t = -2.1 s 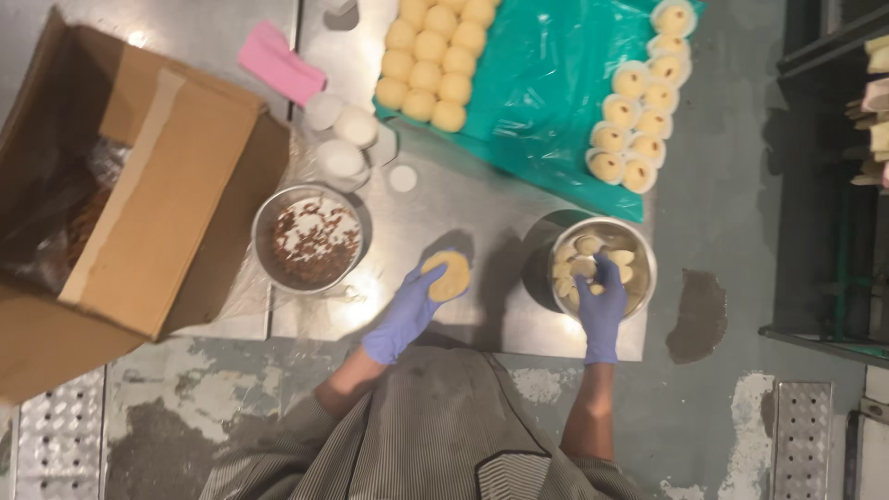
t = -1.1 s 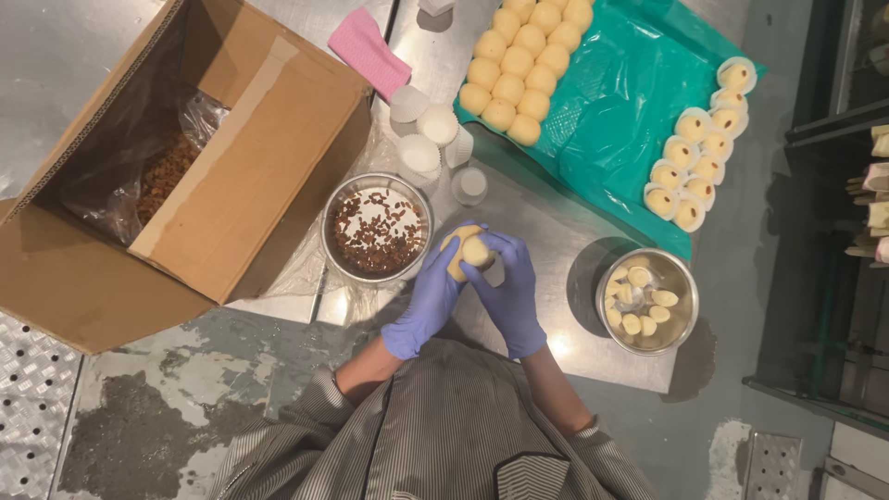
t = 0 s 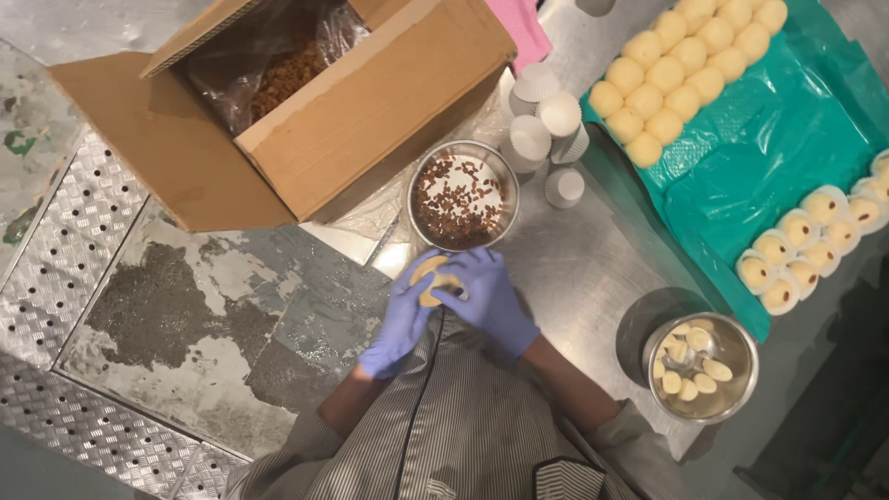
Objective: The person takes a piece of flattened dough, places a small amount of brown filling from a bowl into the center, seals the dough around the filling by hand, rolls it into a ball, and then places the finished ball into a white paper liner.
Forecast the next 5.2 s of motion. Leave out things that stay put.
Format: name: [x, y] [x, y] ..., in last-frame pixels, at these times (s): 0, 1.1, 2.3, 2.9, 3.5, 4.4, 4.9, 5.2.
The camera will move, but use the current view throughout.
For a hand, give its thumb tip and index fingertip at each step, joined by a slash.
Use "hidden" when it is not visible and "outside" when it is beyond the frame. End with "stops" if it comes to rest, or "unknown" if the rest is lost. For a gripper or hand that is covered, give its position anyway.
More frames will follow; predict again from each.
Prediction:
dough piece for filled bun: [435, 279] [421, 239] [477, 221] [484, 215] [434, 218] [427, 217] [457, 220] [472, 226]
pale filling piece: [444, 282] [421, 239] [479, 221] [485, 214] [433, 219] [425, 219] [461, 220] [474, 226]
pinch of raisins: hidden [459, 187] [504, 211] [498, 202] [442, 201] [426, 202] [456, 207] [471, 214]
left hand: [431, 271]/[438, 249] [409, 227]/[420, 206] [463, 206]/[482, 185] [464, 200]/[487, 188] [414, 202]/[432, 182] [384, 205]/[418, 181] [437, 229]/[452, 186] [457, 252]/[462, 191]
right hand: [443, 286]/[446, 267] [462, 194]/[462, 186] [515, 214]/[515, 199] [504, 230]/[504, 221] [515, 208]/[508, 192] [458, 230]/[461, 227] [454, 246]/[466, 238] [470, 249]/[504, 224]

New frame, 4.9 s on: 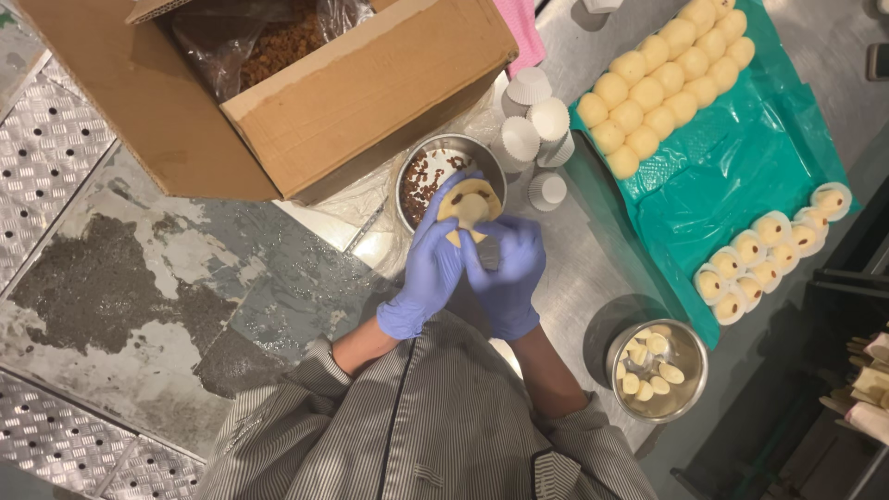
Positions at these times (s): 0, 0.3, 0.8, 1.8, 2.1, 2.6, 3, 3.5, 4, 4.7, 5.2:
dough piece for filled bun: [468, 210] [481, 217] [510, 244] [545, 271] [546, 274] [553, 285] [553, 288] [551, 278] [557, 284] [560, 294] [559, 279]
pale filling piece: [472, 210] [484, 217] [512, 246] [550, 275] hidden hidden hidden hidden hidden hidden hidden
pinch of raisins: [468, 197] [482, 206] [514, 231] [547, 262] [549, 265] hidden hidden hidden hidden hidden hidden
left hand: [449, 216]/[464, 176] [465, 241]/[473, 182] [505, 239]/[517, 202] [554, 276]/[569, 241] [553, 278]/[568, 244] [553, 287]/[569, 281] [563, 293]/[594, 267] [551, 267]/[570, 255] [563, 285]/[575, 291] [554, 292]/[617, 269] [549, 296]/[584, 261]
right hand: [462, 235]/[477, 228] [477, 240]/[513, 218] [494, 273]/[524, 248] [519, 292]/[568, 264] [531, 292]/[564, 270] [541, 306]/[602, 271] [534, 306]/[567, 297] [540, 300]/[573, 288] [538, 305]/[563, 296] [537, 301]/[565, 292] [547, 296]/[565, 291]

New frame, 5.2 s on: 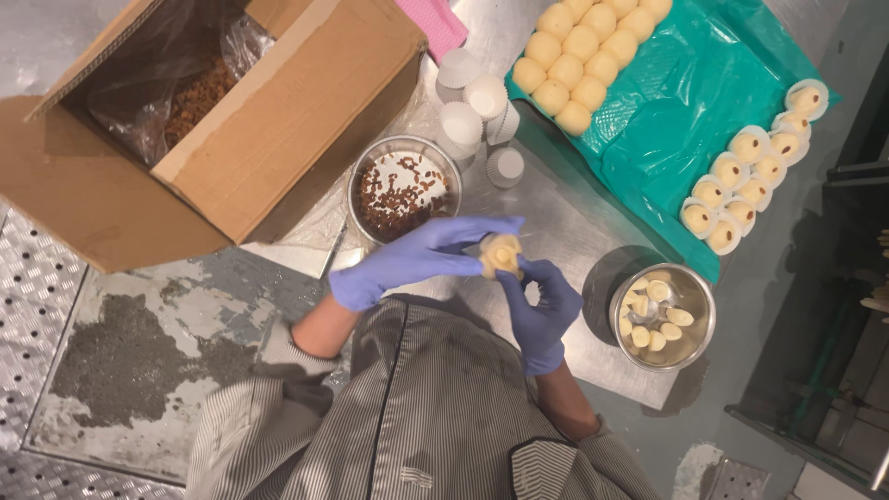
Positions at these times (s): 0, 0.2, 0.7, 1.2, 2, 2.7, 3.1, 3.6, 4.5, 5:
dough piece for filled bun: [500, 256] [498, 253] [498, 264] [501, 259] [504, 265] [525, 273] [562, 293] [620, 319] hidden hidden
left hand: [486, 277]/[516, 233] [483, 252]/[501, 236] [495, 269]/[501, 264] [493, 265]/[502, 259] [495, 279]/[500, 271] [511, 285]/[515, 277] [546, 307]/[550, 300] [611, 330]/[633, 296] [587, 311]/[606, 271] [588, 304]/[621, 282]
right hand: [498, 274]/[512, 265] [499, 268]/[518, 259] [494, 289]/[508, 269] [499, 281]/[515, 262] [504, 296]/[523, 268] [523, 293]/[543, 281] [565, 306]/[583, 304] [623, 329]/[622, 296] [609, 375]/[630, 342] [574, 388]/[572, 352]

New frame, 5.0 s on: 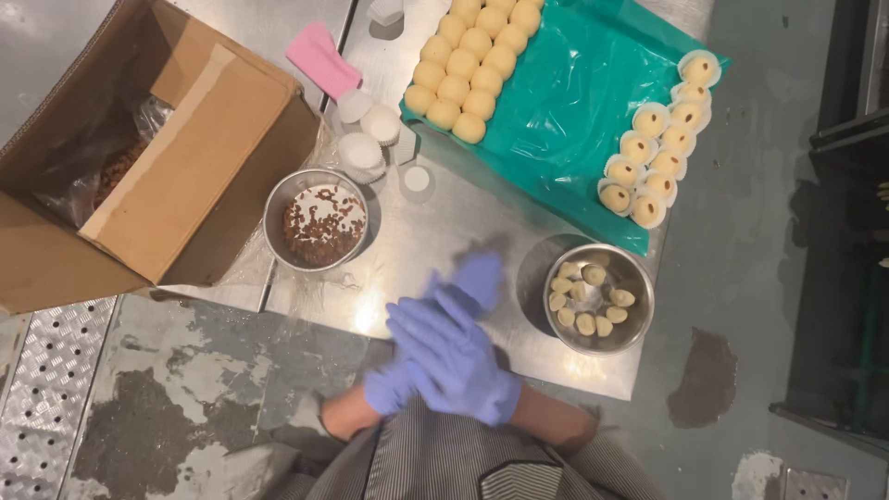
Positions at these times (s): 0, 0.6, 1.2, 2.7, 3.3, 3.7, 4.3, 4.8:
dough piece for filled bun: hidden [450, 314] [448, 323] [461, 251] [479, 251] [505, 266] [487, 244] [504, 262]
white paper liner: [417, 179] [417, 179] [417, 179] [417, 179] [424, 163] [455, 239] [453, 245] [464, 252]
left hand: [429, 275]/[471, 251] [452, 288]/[472, 260] [433, 243]/[491, 240] [415, 216]/[435, 202] [432, 178]/[415, 150] [434, 221]/[456, 227] [452, 238]/[455, 234] [451, 242]/[445, 240]
right hand: [417, 355]/[403, 319] [437, 309]/[435, 286] [423, 307]/[424, 290] [469, 235]/[455, 228] [490, 240]/[473, 228] [518, 251]/[503, 242] [472, 247]/[483, 225] [502, 256]/[510, 241]

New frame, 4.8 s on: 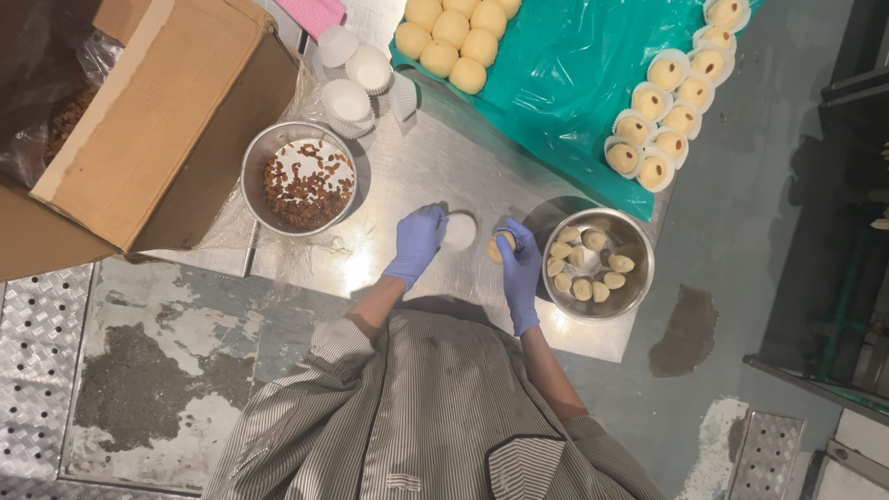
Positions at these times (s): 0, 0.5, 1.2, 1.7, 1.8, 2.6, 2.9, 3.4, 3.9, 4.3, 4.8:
dough piece for filled bun: [501, 246] [503, 245] [452, 233] [445, 231] [447, 229] [329, 272] [258, 288] [272, 250] [364, 228] [497, 229] [668, 127]
white paper liner: [458, 229] [461, 224] [443, 227] [445, 238] [450, 226] [324, 274] [250, 291] [265, 252] [360, 228] [499, 230] [666, 125]
white paper liner: hidden [455, 228] [392, 243] [375, 249] stops
single raisin: hidden hidden hidden hidden hidden hidden hidden [306, 179] [368, 233] hidden hidden
left hand: [445, 219]/[439, 217] [443, 221]/[446, 187] [384, 246]/[345, 225] [433, 226]/[430, 203] [432, 218]/[429, 201] [339, 278]/[338, 250] [266, 290]/[264, 266] [250, 245]/[272, 228] [351, 221]/[372, 203] [496, 235]/[496, 209] [559, 194]/[535, 170]
right hand: [500, 239]/[509, 223] [503, 238]/[508, 224] [441, 240]/[448, 212] [439, 246]/[443, 210] [445, 238]/[453, 211] [347, 206]/[348, 195] [318, 169]/[321, 168] [301, 180]/[306, 178] [377, 240]/[372, 227] [492, 264]/[547, 203] [640, 148]/[674, 99]

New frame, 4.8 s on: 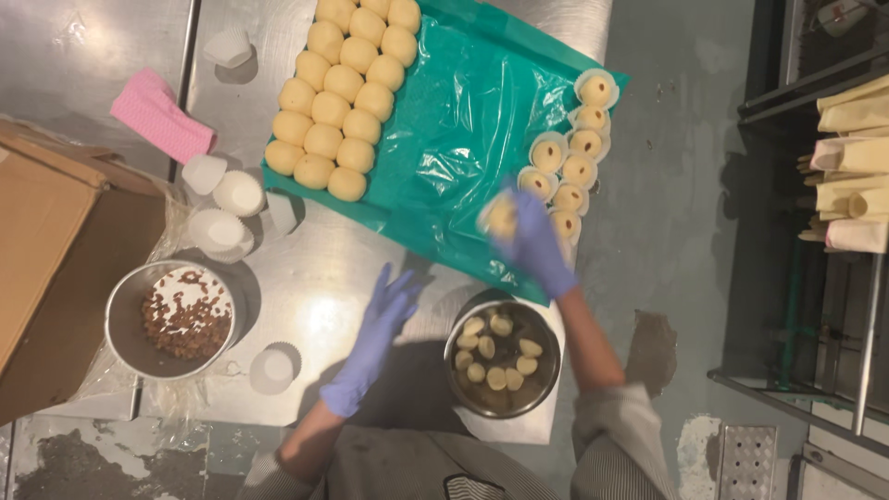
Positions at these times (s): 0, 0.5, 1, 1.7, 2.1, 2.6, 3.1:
dough piece for filled bun: [503, 218] [547, 110] [550, 122] stops
white paper liner: [499, 218] [543, 109] [549, 120] stops
plain dough ball: [404, 14] [404, 14] [404, 14] [419, 20] [471, 84] [328, 357] [325, 352]
left hand: [407, 298]/[392, 266] [369, 284]/[375, 268] [337, 295]/[350, 309] [255, 400]/[244, 406] [230, 371]/[234, 365] [288, 404]/[283, 395] [309, 422]/[310, 371]
right hand: [490, 233]/[507, 187] [538, 122]/[555, 99] [432, 12]/[438, 33] [411, 3]/[425, 3] [477, 79]/[498, 81] [328, 352]/[350, 323] [328, 402]/[328, 373]

